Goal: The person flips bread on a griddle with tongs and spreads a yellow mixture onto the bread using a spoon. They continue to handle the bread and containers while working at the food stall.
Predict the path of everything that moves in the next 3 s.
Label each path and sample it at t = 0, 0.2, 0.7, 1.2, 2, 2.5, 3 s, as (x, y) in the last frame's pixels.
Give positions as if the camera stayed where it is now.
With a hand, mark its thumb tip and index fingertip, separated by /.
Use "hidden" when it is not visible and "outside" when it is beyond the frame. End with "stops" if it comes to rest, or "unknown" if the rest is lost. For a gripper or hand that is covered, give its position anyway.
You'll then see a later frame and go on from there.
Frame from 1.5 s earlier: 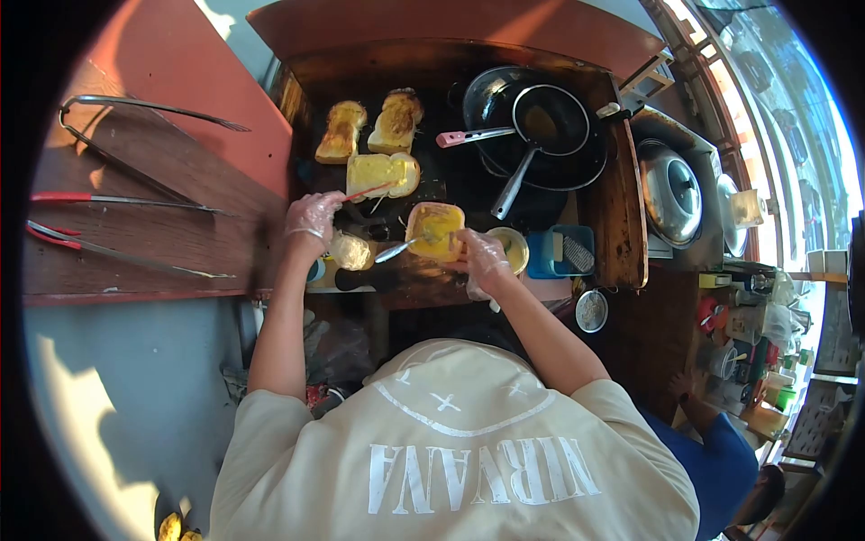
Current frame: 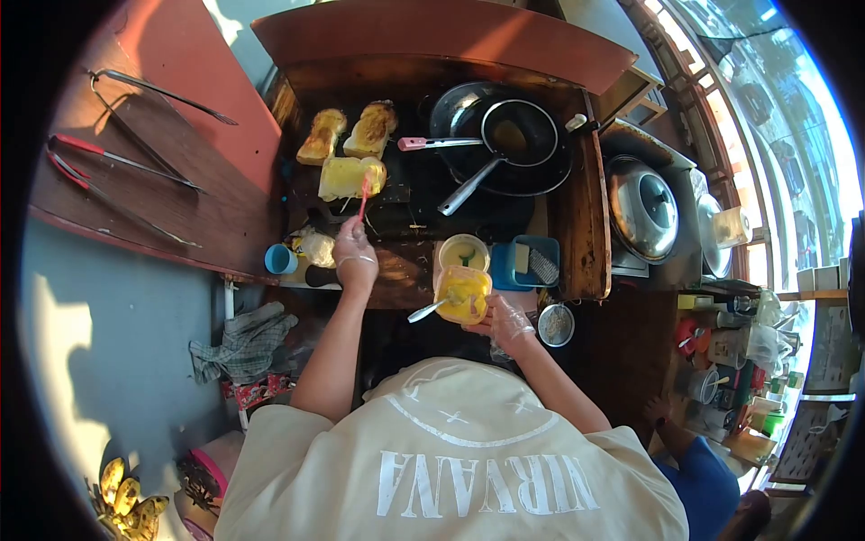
red plastic spoon: (364, 197) (354, 197) (312, 190) (311, 168) (298, 195) (460, 282) (687, 357)
square tub of yellow spread: (462, 293) (467, 297) (460, 297) (430, 284) (400, 254) (450, 287) (671, 384)
white-handled spoon: (428, 310) (434, 314) (422, 312) (386, 293) (358, 254) (422, 306) (579, 343)
left hand: (360, 228)/(359, 219) (349, 230)/(348, 215) (311, 230)/(309, 212) (302, 187)/(304, 180) (271, 217)/(273, 211) (423, 294)/(435, 269) (569, 326)/(578, 302)
right hand: (487, 296)/(475, 299) (493, 300)/(478, 302) (484, 300)/(472, 302) (453, 287)/(443, 289) (425, 258)/(417, 261) (475, 298)/(462, 297) (676, 405)/(672, 383)

